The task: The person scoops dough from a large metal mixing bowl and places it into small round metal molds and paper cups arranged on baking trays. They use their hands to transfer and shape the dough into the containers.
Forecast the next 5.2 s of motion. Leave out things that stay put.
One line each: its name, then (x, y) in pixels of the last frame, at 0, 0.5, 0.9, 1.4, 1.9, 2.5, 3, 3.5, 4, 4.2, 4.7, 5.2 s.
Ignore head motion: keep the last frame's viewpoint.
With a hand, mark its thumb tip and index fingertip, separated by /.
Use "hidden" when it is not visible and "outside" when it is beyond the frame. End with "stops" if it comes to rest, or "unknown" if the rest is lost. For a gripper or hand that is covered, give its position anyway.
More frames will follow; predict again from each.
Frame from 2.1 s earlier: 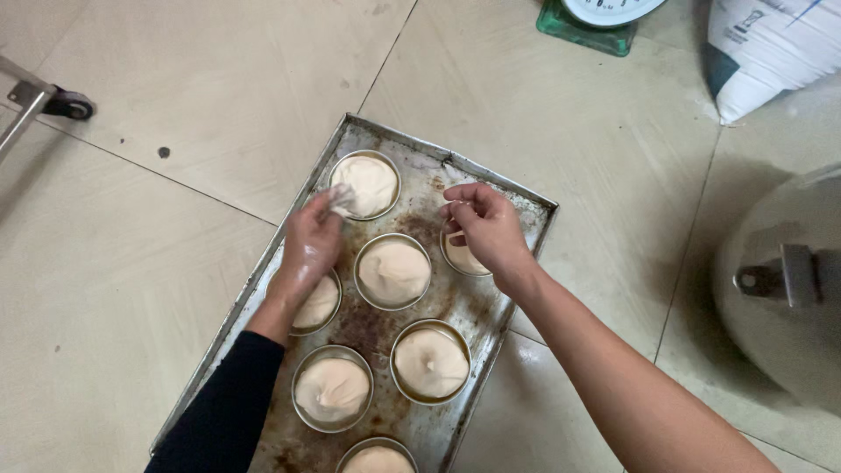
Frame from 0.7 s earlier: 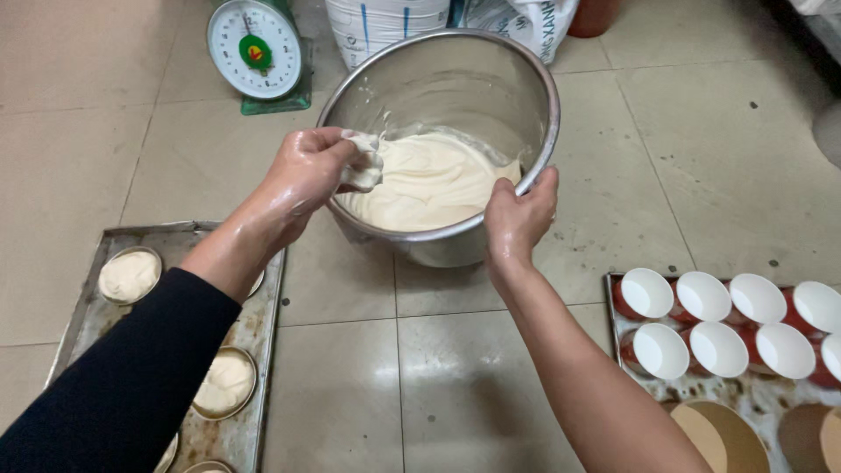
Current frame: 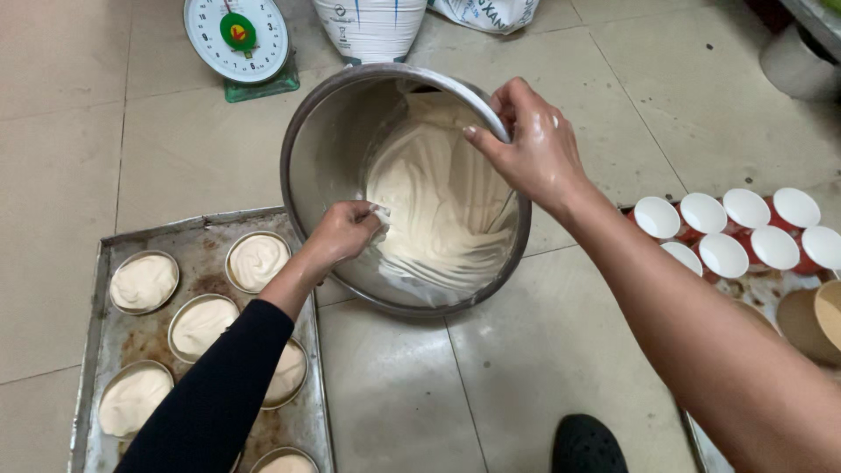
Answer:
large steel mixing bowl: (407, 191) (414, 196) (413, 192) (422, 193) (430, 183) (451, 166) (449, 158) stops
dollop of pale dough: hidden hidden hidden (427, 265) (479, 284) (359, 222) (241, 370) (174, 289) (208, 323) (219, 327) (227, 315) (223, 321)
left hand: (379, 216)/(385, 217) (408, 205)/(411, 201) (389, 244)/(391, 245) (424, 251)/(429, 248) (492, 259)/(496, 276) (335, 210)/(366, 208) (198, 381)/(222, 369) (142, 320)/(142, 295) (188, 353)/(190, 321) (202, 366)/(209, 335) (203, 333)/(219, 302) (199, 370)/(211, 330)
right hand: (475, 135)/(501, 122) (511, 166)/(513, 172) (517, 173)/(525, 184) (520, 178)/(536, 191) (536, 168)/(535, 173) (544, 187)/(540, 189) (291, 289)/(288, 271) (268, 287)/(273, 288) (282, 294)/(282, 295) (283, 297)/(284, 299) (278, 299)/(281, 303) (273, 303)/(276, 308)

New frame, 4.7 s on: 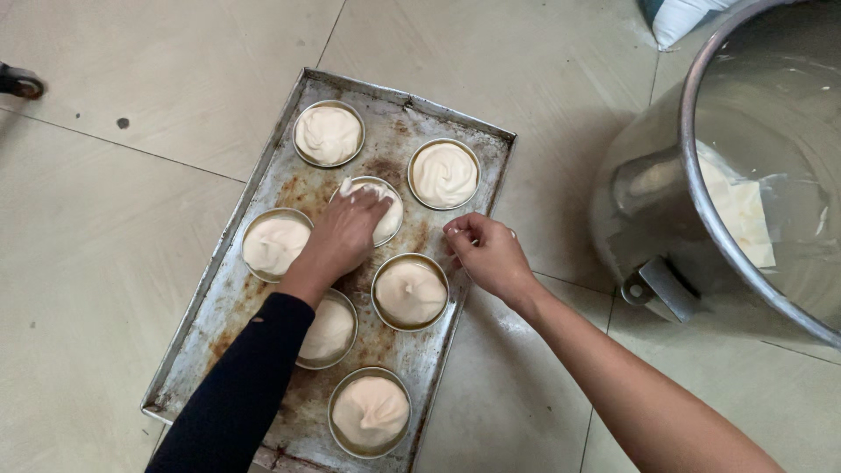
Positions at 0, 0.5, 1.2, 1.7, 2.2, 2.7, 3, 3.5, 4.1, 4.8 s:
large steel mixing bowl: (733, 177) (733, 177) (733, 177) (733, 177) (733, 177) (733, 177) (733, 177) (699, 174) (654, 243) (657, 238)
dollop of pale dough: (372, 208) (364, 211) (366, 210) (371, 209) (373, 211) (379, 222) (382, 228) stops
left hand: (361, 222)/(387, 198) (341, 255)/(367, 222) (350, 235)/(371, 195) (350, 237)/(360, 195) (349, 239)/(355, 202) (407, 128)/(441, 115) outside (790, 218)/(765, 216) (657, 297)/(664, 294) (630, 292)/(630, 294)
right hand: (451, 231)/(447, 233) (444, 232)/(440, 236) (446, 230)/(442, 237) (446, 228)/(441, 236) (447, 229)/(442, 237) (584, 196)/(576, 199) outside outside outside outside

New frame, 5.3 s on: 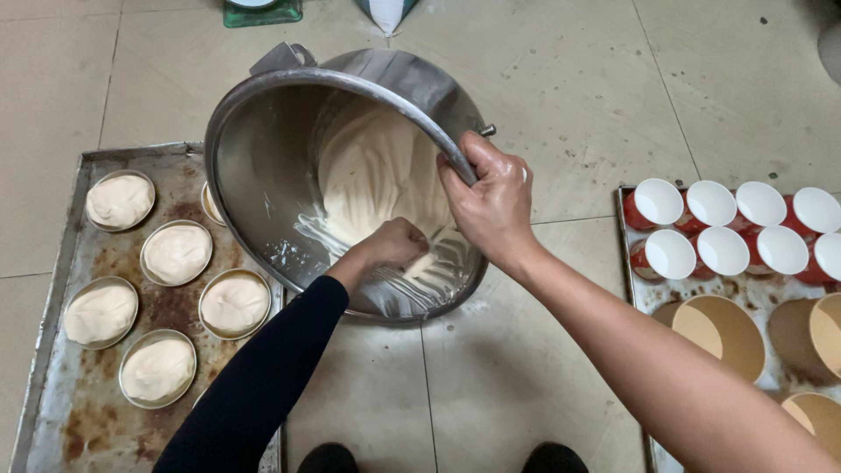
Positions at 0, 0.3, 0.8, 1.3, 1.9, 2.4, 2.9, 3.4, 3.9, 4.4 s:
large steel mixing bowl: (350, 185) (378, 147) (466, 112) (473, 124) stops
dollop of pale dough: (420, 260) (432, 274) (370, 202) (163, 289) (209, 322) (235, 313) (233, 317) (226, 319) (229, 317) (230, 307)
left hand: (426, 246)/(424, 250) (438, 241)/(447, 260) (336, 172)/(370, 174) (160, 286)/(177, 265) (206, 333)/(215, 307) (243, 330)/(258, 301) (241, 359)/(250, 317) (228, 357)/(240, 311) (234, 346)/(250, 300) (221, 335)/(213, 291)
right hand: (447, 156)/(471, 176) (493, 143)/(496, 147) (540, 170)/(548, 156) (369, 228)/(351, 265) (314, 236)/(320, 259) (306, 238)/(314, 258) (307, 241)/(314, 259) stops

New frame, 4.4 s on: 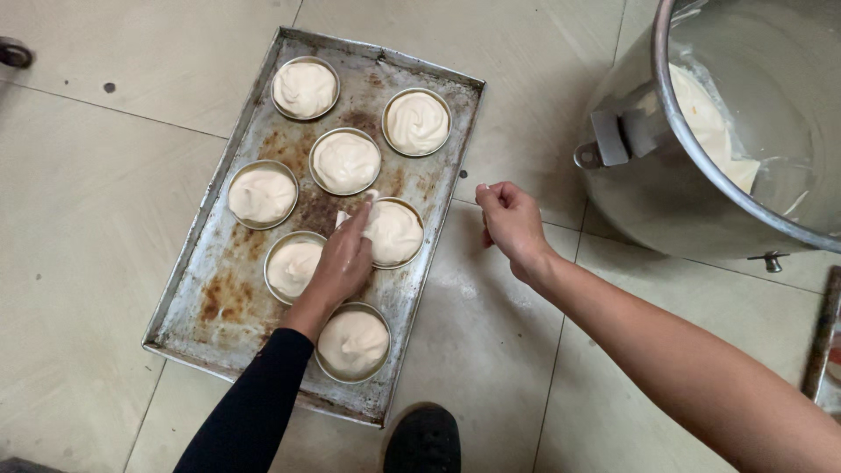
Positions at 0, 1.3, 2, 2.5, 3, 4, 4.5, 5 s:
large steel mixing bowl: (729, 126) (723, 97) (670, 131) (644, 150) (628, 147) (692, 81) (671, 120) (671, 120)
dollop of pale dough: hidden hidden hidden hidden (592, 228) (777, 252) (500, 162) (191, 169)
left hand: (364, 243)/(372, 197) (839, 36)/(837, 55) (587, 146)/(594, 133) (563, 191)/(565, 191) (573, 224)/(573, 225) (735, 195)/(737, 219) (446, 132)/(475, 136) (192, 183)/(198, 153)
right hand: (480, 186)/(480, 204) outside outside outside outside outside outside/(792, 243) (423, 145)/(421, 170)

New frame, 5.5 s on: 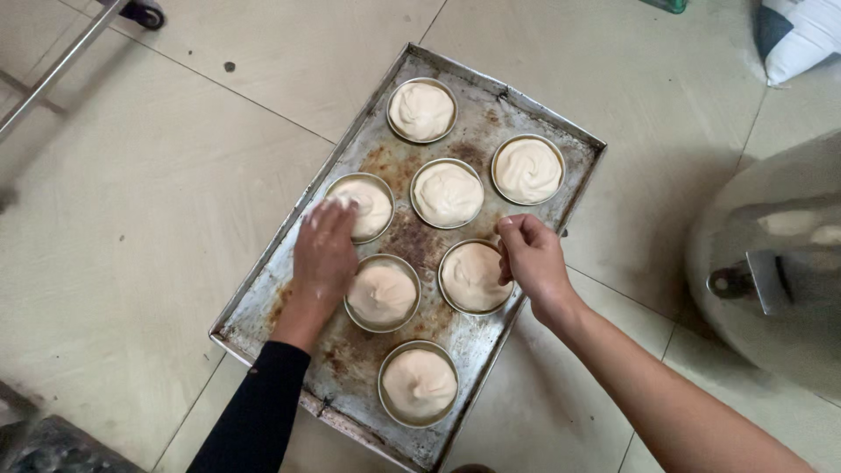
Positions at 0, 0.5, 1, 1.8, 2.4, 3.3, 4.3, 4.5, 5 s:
large steel mixing bowl: (782, 263) (782, 263) (782, 263) (782, 263) (782, 263) (782, 263) outside (816, 230) (761, 276)
left hand: (338, 232)/(347, 203) (353, 231)/(369, 202) (350, 233)/(364, 206) (347, 245)/(369, 209) (353, 234)/(375, 198) (326, 157)/(344, 143) outside outside (689, 330)/(683, 327)
right hand: (503, 218)/(495, 234) (495, 223)/(488, 237) (485, 222)/(479, 236) (478, 217)/(472, 231) (478, 216)/(472, 228) (491, 203)/(491, 215) outside outside outside

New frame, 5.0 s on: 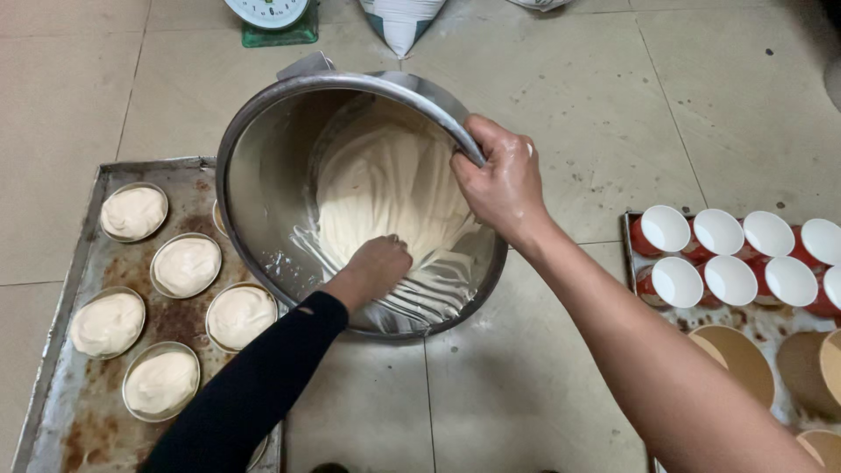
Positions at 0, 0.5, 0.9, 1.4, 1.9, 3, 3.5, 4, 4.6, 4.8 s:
large steel mixing bowl: (363, 204) (364, 204) (364, 201) (388, 166) (454, 130) (358, 183) stops
dollop of pale dough: hidden hidden (395, 259) (435, 278) (297, 206) (151, 394) (151, 388) (153, 390) (147, 389) (153, 393)
left hand: (396, 260)/(395, 260) (394, 250)/(397, 254) (392, 248)/(391, 250) (432, 247)/(447, 263) (251, 189)/(290, 183) (134, 413)/(145, 390) (167, 422)/(172, 389) (143, 446)/(154, 401) (157, 411)/(157, 372) (136, 418)/(133, 373)
right hand: (467, 153)/(478, 154) (463, 160)/(475, 164) (457, 163)/(465, 165) (498, 143)/(493, 140) (542, 178)/(553, 176) (243, 325)/(245, 317) (244, 320)/(248, 315) stops

